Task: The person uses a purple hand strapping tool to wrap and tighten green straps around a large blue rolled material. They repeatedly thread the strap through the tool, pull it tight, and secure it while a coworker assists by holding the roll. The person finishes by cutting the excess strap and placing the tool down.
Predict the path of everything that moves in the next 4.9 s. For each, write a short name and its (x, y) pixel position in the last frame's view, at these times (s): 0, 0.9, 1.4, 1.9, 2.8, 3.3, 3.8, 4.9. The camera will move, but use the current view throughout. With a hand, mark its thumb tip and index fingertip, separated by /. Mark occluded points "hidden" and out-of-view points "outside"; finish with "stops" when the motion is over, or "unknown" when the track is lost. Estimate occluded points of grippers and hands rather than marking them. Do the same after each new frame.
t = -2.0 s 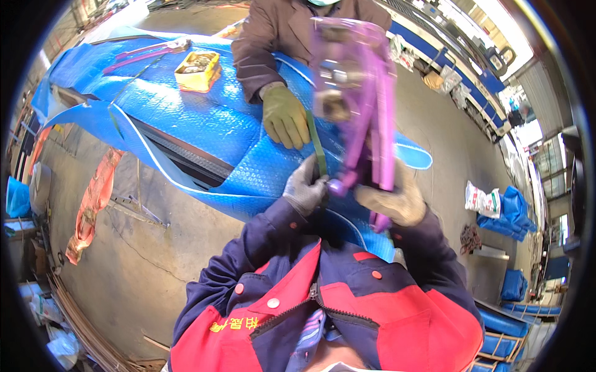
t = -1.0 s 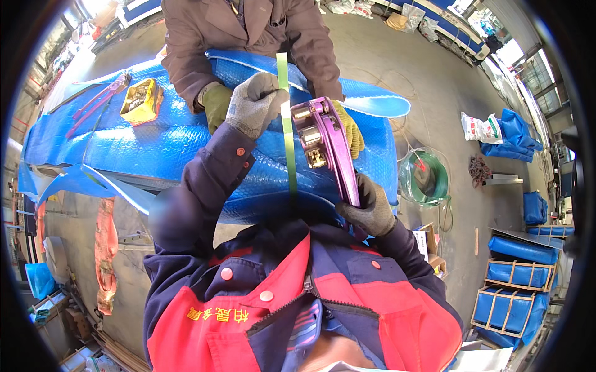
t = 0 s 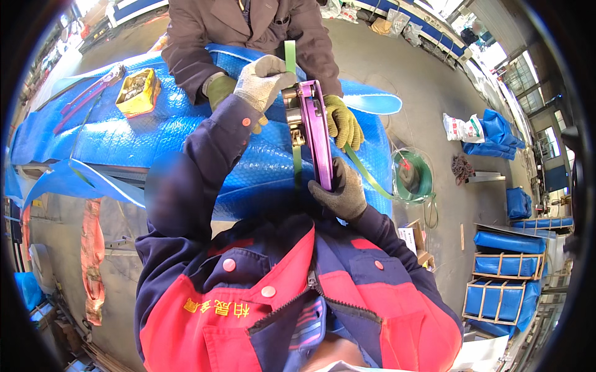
purple strap tensioner: (310, 128) (321, 141) (321, 141) (321, 141) (321, 141) (321, 141) (334, 131) (321, 136)
green plastic strap: (293, 112) (297, 111) (294, 117) (317, 112) (305, 123) (302, 134) (289, 120) (296, 115)
left hand: (295, 77)/(289, 74) (305, 82)/(303, 82) (295, 99)/(290, 102) (306, 103)/(298, 104) (315, 91)/(312, 92) (314, 99)/(303, 99) (297, 101)/(293, 105) (293, 124)/(289, 117)
right hand: (311, 187)/(324, 171) (354, 162)/(373, 143) (365, 116)/(353, 127) (333, 144)/(325, 146) (266, 212)/(287, 176) (337, 195)/(354, 139) (320, 163)/(320, 128) (311, 118)/(312, 116)

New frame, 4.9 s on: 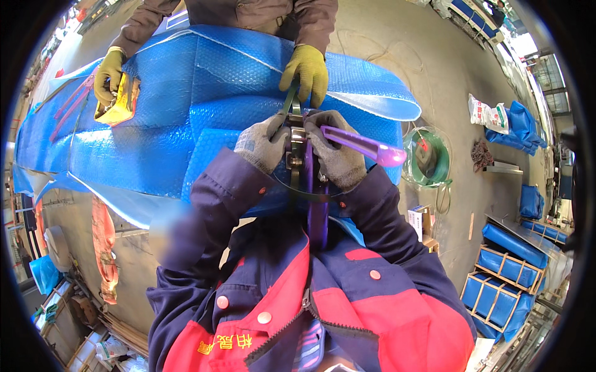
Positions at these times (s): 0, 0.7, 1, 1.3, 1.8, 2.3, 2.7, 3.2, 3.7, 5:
green plastic strap: (292, 116) (294, 115) (292, 119) (296, 122) (294, 123) (292, 119) (294, 118) (293, 112) (297, 107) (304, 105)
left hand: (287, 129)/(284, 116) (296, 131)/(299, 123) (287, 132)/(299, 131) (297, 134)/(303, 126) (300, 138)/(302, 133) (295, 139)/(295, 135) (299, 139)/(297, 138) (305, 137)/(307, 139) (321, 142)/(323, 145) (309, 189)/(280, 145)
right hand: (307, 130)/(309, 124) (316, 124)/(316, 121) (318, 122)/(318, 120) (321, 116)/(320, 113) (316, 115)/(318, 114) (314, 121)/(314, 117) (317, 119)/(315, 113) (314, 117)/(313, 115) (300, 120)/(307, 111) (320, 83)/(324, 80)

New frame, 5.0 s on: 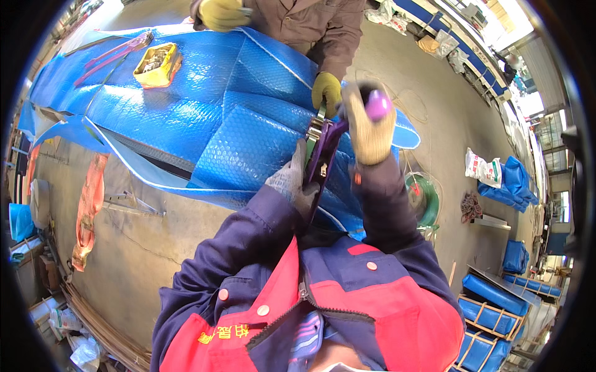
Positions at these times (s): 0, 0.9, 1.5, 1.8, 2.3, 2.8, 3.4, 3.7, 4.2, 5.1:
purple strap tensioner: (326, 151) (314, 174) (301, 165) (292, 157) (304, 151) (298, 158) (299, 161) (302, 159) (305, 157) (318, 156)
left hand: (312, 185)/(296, 141) (304, 192)/(294, 150) (304, 189)/(300, 160) (299, 190)/(297, 172) (299, 198)/(296, 172) (310, 198)/(304, 170) (316, 205)/(297, 163) (310, 228)/(292, 173) (315, 209)/(296, 170) (328, 189)/(312, 159)
right hand: (345, 90)/(347, 90) (319, 138)/(329, 127) (313, 106)/(318, 96) (285, 142)/(292, 131) (282, 179)/(287, 162) (291, 136)/(301, 124) (321, 157)/(315, 128) (351, 140)/(356, 125) (362, 142)/(375, 132) (313, 135)/(317, 123)

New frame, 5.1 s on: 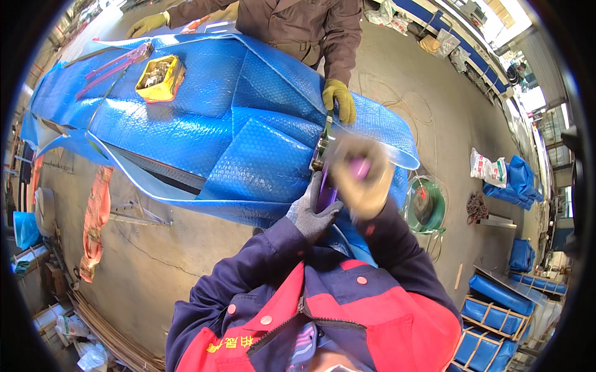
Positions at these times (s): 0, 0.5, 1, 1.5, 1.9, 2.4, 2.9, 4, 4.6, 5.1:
left hand: (338, 205)/(321, 174) (345, 209)/(321, 173) (345, 204)/(320, 169) (347, 195)/(330, 159) (168, 128)/(135, 139) (177, 130)/(142, 145) (345, 211)/(330, 160) (348, 206)/(323, 157) (349, 205)/(328, 158) (134, 168)/(105, 171)
right hand: (326, 159)/(330, 147) (327, 152)/(331, 136) (324, 137)/(323, 124) (321, 169)/(319, 150) (353, 148)/(351, 132) (345, 153)/(346, 134) (325, 185)/(335, 156) (318, 159)/(318, 150) (347, 210)/(331, 155) (357, 168)/(353, 153)

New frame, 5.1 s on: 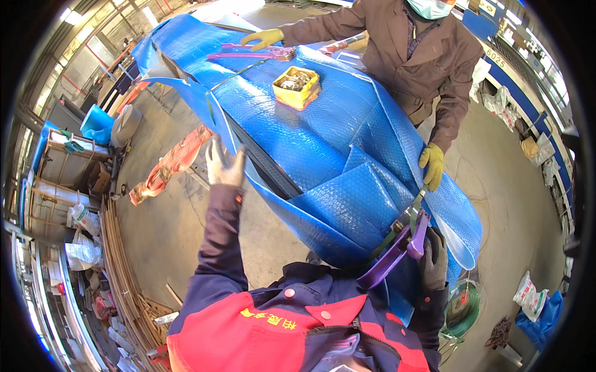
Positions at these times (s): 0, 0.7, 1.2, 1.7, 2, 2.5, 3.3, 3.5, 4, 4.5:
purple strap tensioner: (400, 244) (400, 244) (400, 244) (400, 244) (400, 244) (400, 244) (410, 237) (409, 235) (409, 232) (402, 231)
blue foam wrapping sheet: (303, 153) (300, 156) (298, 153) (298, 149) (282, 142) (305, 153) stops
left hand: (245, 148)/(216, 134) (267, 134)/(242, 126) (340, 153)/(323, 127) (185, 147)/(152, 132) (197, 149)/(167, 140) (242, 152)/(233, 150) (401, 269)/(410, 240) (398, 264)/(408, 243) (391, 268)/(402, 245) (386, 270)/(386, 254)
right hand: (425, 246)/(428, 231) (424, 242)/(427, 228) (425, 240)/(426, 228) (424, 243)/(427, 229) (426, 241)/(428, 228) (429, 241)/(431, 229) (399, 225)/(405, 218) (397, 221)/(403, 210) (378, 234)/(393, 220) (425, 251)/(433, 240)

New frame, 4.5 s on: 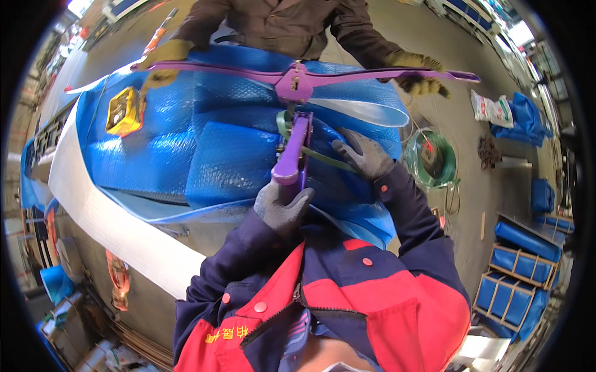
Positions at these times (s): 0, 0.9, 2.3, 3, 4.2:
purple strap tensioner: (296, 149) (294, 148) (318, 158) (321, 161) (318, 155)
left hand: (310, 196)/(301, 180) (304, 190)/(285, 151) (242, 168)/(244, 131) (238, 169)/(239, 132) (326, 186)/(334, 196)
right hand: (338, 147)/(341, 130) (346, 145)/(335, 119) (313, 184)/(320, 195) (306, 197)/(324, 191) (318, 192)/(315, 182)

